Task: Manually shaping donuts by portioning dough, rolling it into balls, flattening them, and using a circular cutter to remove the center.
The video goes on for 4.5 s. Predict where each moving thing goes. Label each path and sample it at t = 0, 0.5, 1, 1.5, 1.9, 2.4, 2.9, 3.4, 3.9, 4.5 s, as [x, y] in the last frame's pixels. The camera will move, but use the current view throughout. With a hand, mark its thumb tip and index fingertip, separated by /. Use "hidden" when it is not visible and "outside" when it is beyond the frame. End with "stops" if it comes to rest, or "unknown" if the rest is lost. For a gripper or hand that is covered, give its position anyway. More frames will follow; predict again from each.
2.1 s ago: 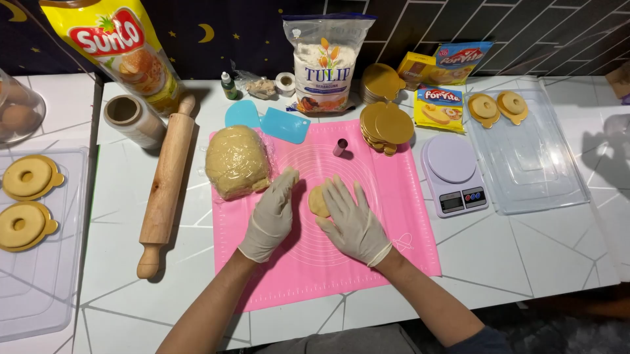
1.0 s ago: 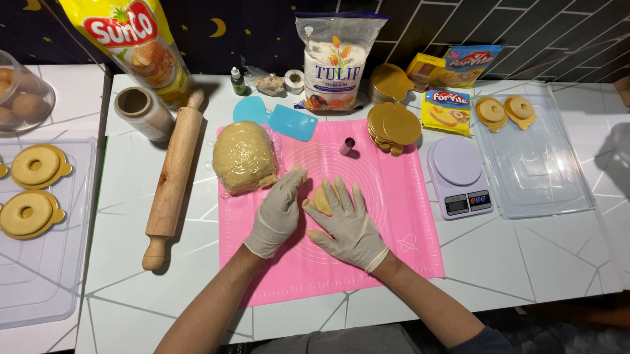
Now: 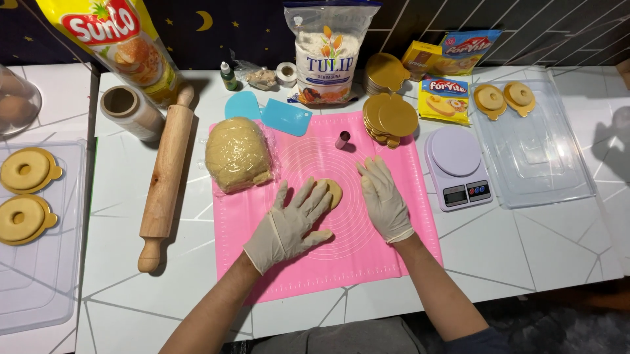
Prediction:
small round piece of donut dough: [330, 194] hidden hidden hidden [324, 194] [323, 194] [316, 195] [321, 194] stops
left hand: [331, 238]/[331, 195] [341, 241]/[341, 194] [347, 228]/[349, 188] [347, 221]/[347, 182] [301, 196]/[305, 177] [300, 198]/[306, 178] [299, 199]/[304, 178] [306, 204]/[309, 180] [323, 228]/[332, 198] [300, 197]/[305, 179]
right hand: [365, 181]/[358, 165] [365, 179]/[359, 165] [365, 180]/[358, 166] [365, 180]/[358, 166] [326, 212]/[330, 182] [317, 209]/[321, 177] [305, 218]/[310, 183] [322, 207]/[319, 181] [349, 181]/[346, 164] [318, 224]/[311, 198]

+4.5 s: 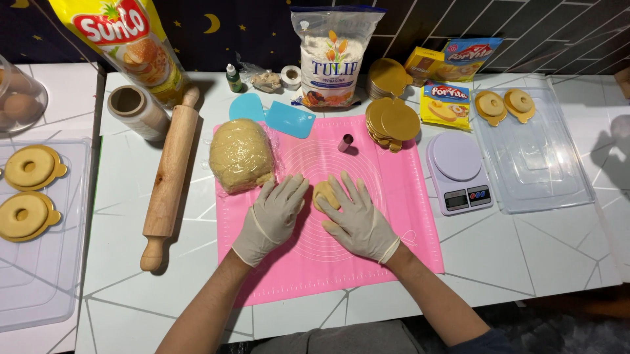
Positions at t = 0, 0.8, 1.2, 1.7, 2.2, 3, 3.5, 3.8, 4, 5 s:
small metal cylindrical cutter: [345, 143] [345, 143] [345, 143] [345, 143] [339, 169] [327, 192] stops
left hand: [303, 199]/[309, 181] [323, 222]/[322, 191] [326, 217]/[321, 185] [341, 225]/[335, 187] [299, 192]/[303, 169] stops
right hand: [322, 226]/[315, 200] [330, 223]/[325, 199] [335, 226]/[331, 199] [355, 152]/[356, 130] [339, 169]/[337, 159] [328, 209]/[323, 190] [338, 205]/[334, 193] [335, 196]/[333, 193] [337, 198]/[336, 192] [337, 190]/[340, 191]

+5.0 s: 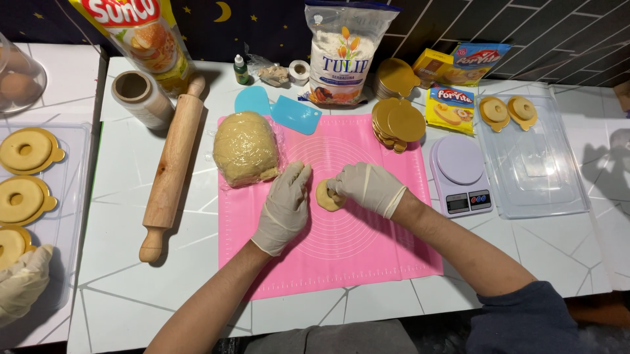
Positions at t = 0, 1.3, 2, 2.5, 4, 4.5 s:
small metal cylindrical cutter: [333, 190] [332, 190] [331, 186] [332, 180] [350, 145] [350, 145]
left hand: [304, 190]/[310, 167] [306, 192]/[312, 171] [317, 207]/[331, 188] [322, 195]/[317, 174] [289, 187]/[281, 181] [283, 177]/[279, 162]
right hand: [342, 188]/[345, 189] [341, 195]/[344, 192] [328, 197]/[338, 190] [339, 171]/[335, 165] [351, 180]/[347, 172] [345, 184]/[342, 174]

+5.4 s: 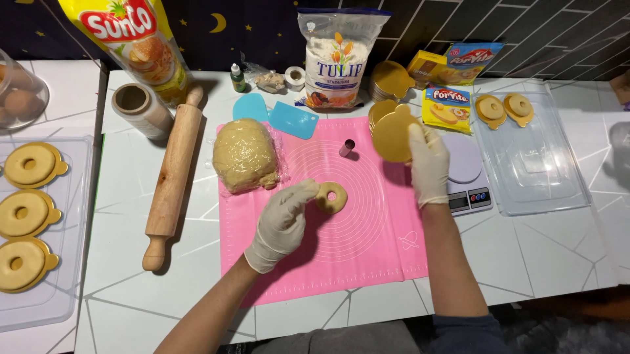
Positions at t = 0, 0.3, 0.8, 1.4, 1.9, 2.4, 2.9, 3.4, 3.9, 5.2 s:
small round piece of donut dough: [332, 197] [330, 198] [327, 200] [329, 202] [336, 211] [316, 202] [315, 201] [315, 206] [312, 206] [304, 205]
round gold cardboard base with tab: [396, 137] [314, 196] [285, 184] [290, 185] [305, 191] [314, 202] [314, 201] [313, 206] [311, 206] [304, 206]
left hand: [300, 203]/[315, 191] [315, 188]/[309, 177] [275, 175]/[272, 168] [281, 172]/[279, 164] [295, 206]/[292, 183] [283, 188]/[317, 177] [304, 192]/[309, 186] [307, 197]/[308, 193] [297, 188]/[299, 199] [311, 195]/[300, 186]
right hand: [411, 125]/[409, 121] [328, 183]/[322, 180] [325, 195]/[319, 186] [322, 207]/[331, 204] [338, 209]/[334, 202] [317, 189]/[318, 187] [341, 176]/[330, 170] [338, 199]/[316, 178] [332, 209]/[313, 181] [325, 199]/[320, 196]

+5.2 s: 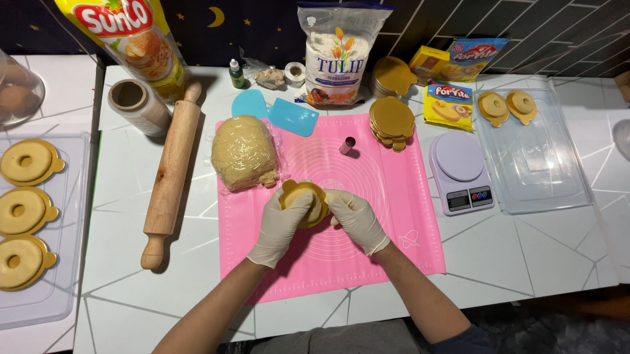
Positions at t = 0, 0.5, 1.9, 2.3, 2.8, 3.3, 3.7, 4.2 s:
small round piece of donut dough: [304, 204] [420, 144] [547, 131] [545, 135] [553, 122] [550, 114] [550, 112] [548, 106]
round gold cardboard base with tab: [304, 205] [419, 147] [545, 134] [542, 137] [552, 125] [549, 117] [548, 115] [547, 109]
left hand: [311, 194]/[300, 184] [286, 183]/[294, 172] [289, 195]/[290, 177] stops
right hand: [325, 197]/[320, 195] [437, 153]/[428, 154] [545, 156]/[550, 152] [547, 159]/[549, 155] [560, 151]/[552, 144] [555, 138]/[551, 130] [542, 146]/[545, 133] [554, 142]/[576, 124]

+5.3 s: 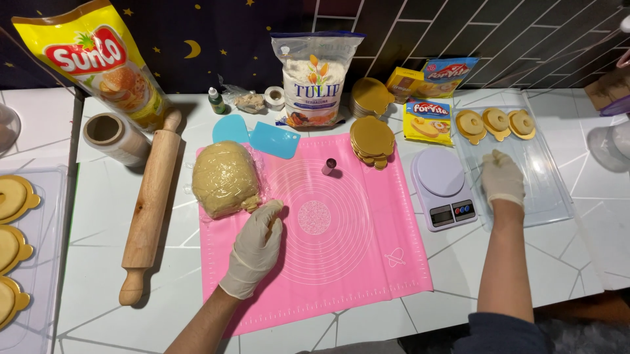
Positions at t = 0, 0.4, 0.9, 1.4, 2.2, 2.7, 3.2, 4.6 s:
left hand: [275, 222]/[280, 206] [300, 239]/[302, 221] [314, 260]/[306, 223] stops
right hand: [492, 159]/[497, 152] [403, 221]/[396, 215] [423, 192]/[420, 179] [483, 218]/[483, 213] [479, 206]/[473, 197] [483, 191]/[481, 196] [431, 123]/[459, 141] [429, 120]/[442, 126]

